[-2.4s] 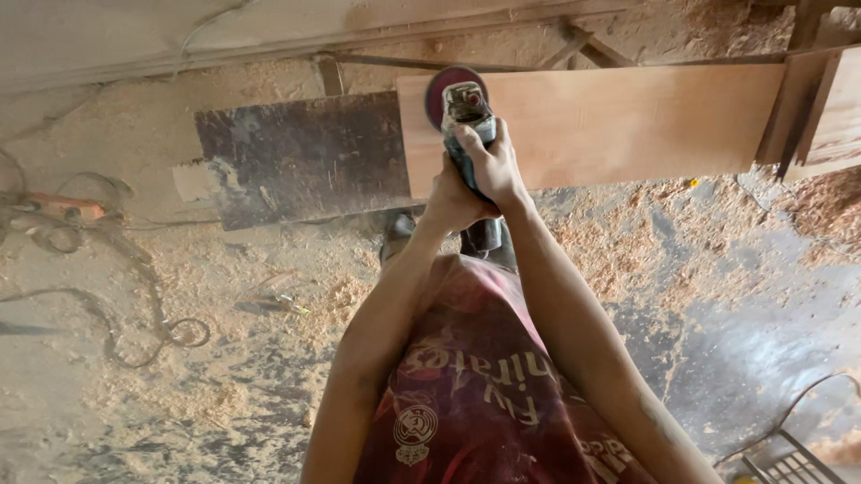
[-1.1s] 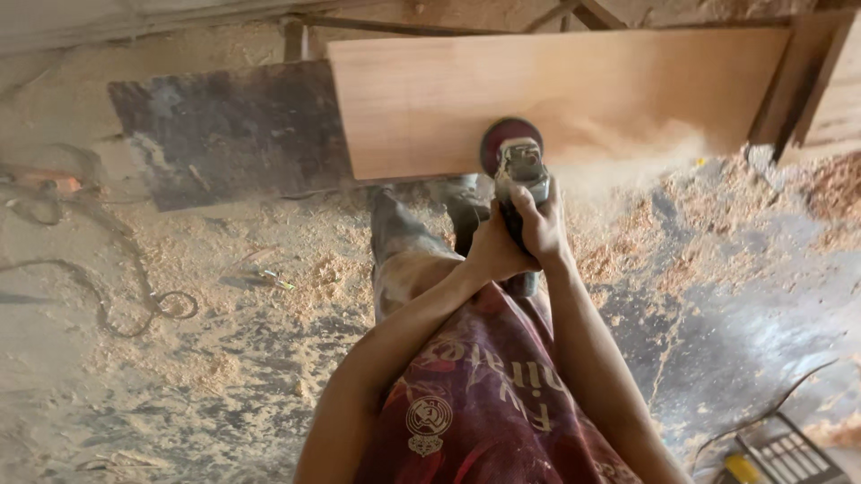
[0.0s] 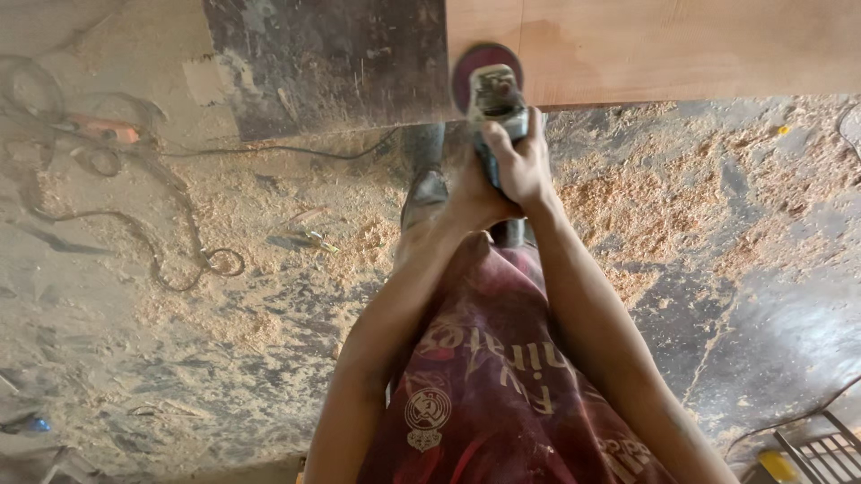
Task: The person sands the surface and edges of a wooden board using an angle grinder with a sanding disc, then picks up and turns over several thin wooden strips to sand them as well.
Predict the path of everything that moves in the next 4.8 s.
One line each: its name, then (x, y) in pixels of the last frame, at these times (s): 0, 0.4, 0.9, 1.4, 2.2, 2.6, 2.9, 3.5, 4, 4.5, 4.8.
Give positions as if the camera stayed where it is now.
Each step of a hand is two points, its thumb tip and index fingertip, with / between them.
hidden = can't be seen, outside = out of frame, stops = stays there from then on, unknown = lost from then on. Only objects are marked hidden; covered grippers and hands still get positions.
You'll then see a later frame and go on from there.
angle grinder with maroon sanding disc: (498, 125) (569, 149) (483, 140) (592, 145) (507, 111) (583, 130) (638, 139) (597, 54) (550, 91) (559, 77) (616, 22)
left hand: (533, 207)/(486, 131) (568, 236)/(536, 161) (534, 221)/(494, 150) (598, 231)/(564, 157) (544, 193)/(497, 127) (602, 216)/(573, 146) (623, 225)/(602, 155) (671, 133)/(587, 83) (654, 112)/(573, 102) (670, 99)/(572, 88) (720, 80)/(613, 54)
right hand: (492, 128)/(507, 110) (570, 150)/(577, 133) (479, 152)/(505, 127) (589, 151)/(597, 131) (500, 115)/(514, 96) (586, 129)/(590, 112) (649, 133)/(644, 119) (590, 58)/(602, 35) (543, 114)/(546, 61) (544, 105)/(557, 44) (605, 33)/outside

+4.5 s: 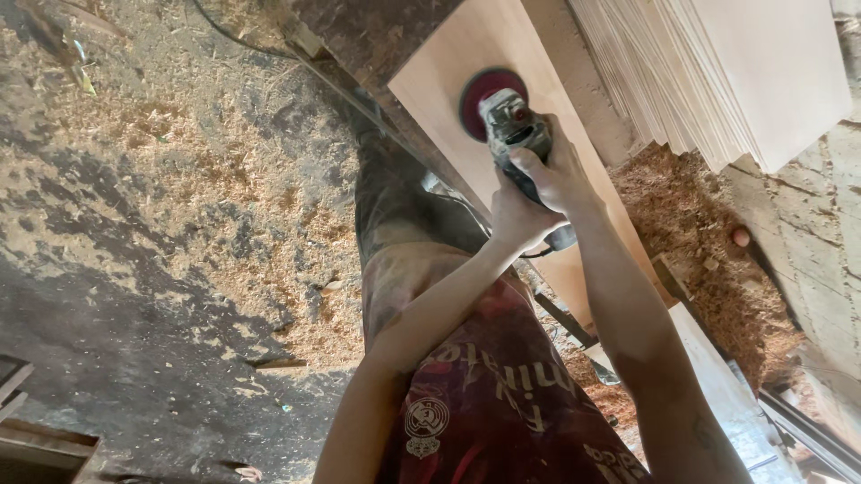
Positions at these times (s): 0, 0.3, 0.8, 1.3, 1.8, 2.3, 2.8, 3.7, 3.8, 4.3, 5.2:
angle grinder with maroon sanding disc: (519, 144) (564, 137) (507, 170) (571, 105) (536, 151) (556, 192) (509, 177) (513, 234) (505, 236) (495, 231) (459, 238)
left hand: (576, 208)/(511, 158) (597, 214)/(541, 156) (563, 233)/(504, 175) (583, 196)/(535, 122) (568, 235)/(520, 176) (536, 273)/(523, 202) (508, 261)/(496, 182) (478, 293)/(483, 225) (472, 296)/(475, 226) (475, 303)/(475, 234) (432, 297)/(434, 262)
right hand: (512, 155)/(527, 120) (565, 138)/(570, 117) (500, 182)/(518, 150) (574, 98)/(574, 86) (534, 162)/(553, 131) (566, 196)/(562, 185) (514, 175)/(514, 173) (524, 234)/(518, 230) (514, 237)/(510, 232) (507, 234)/(501, 231) (471, 253)/(474, 239)

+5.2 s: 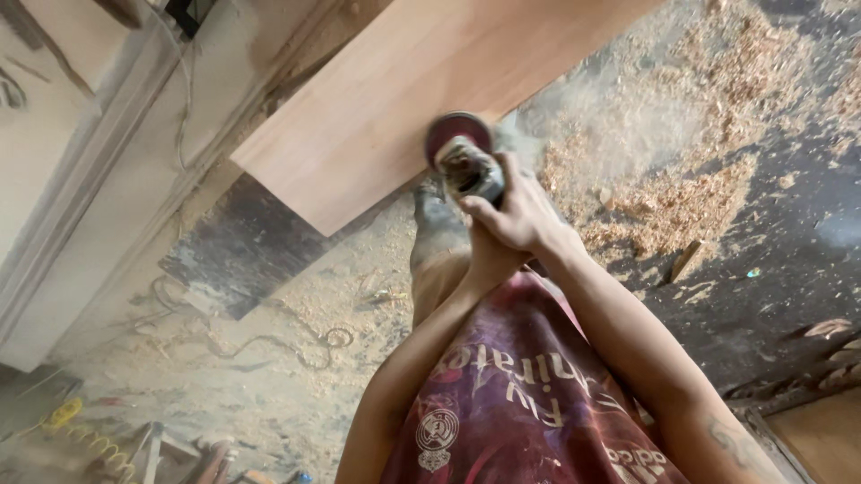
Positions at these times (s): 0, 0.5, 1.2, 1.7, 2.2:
angle grinder with maroon sanding disc: (476, 176) (603, 127) (519, 159) (596, 112) (382, 183)
left hand: (533, 226)/(513, 191) (618, 212)/(580, 143) (558, 208)/(540, 172) (608, 198)/(571, 121) (396, 197)/(421, 169)
right hand: (467, 200)/(492, 152) (600, 124)/(612, 110) (510, 176)/(535, 135) (592, 109)/(604, 97) (374, 202)/(391, 157)

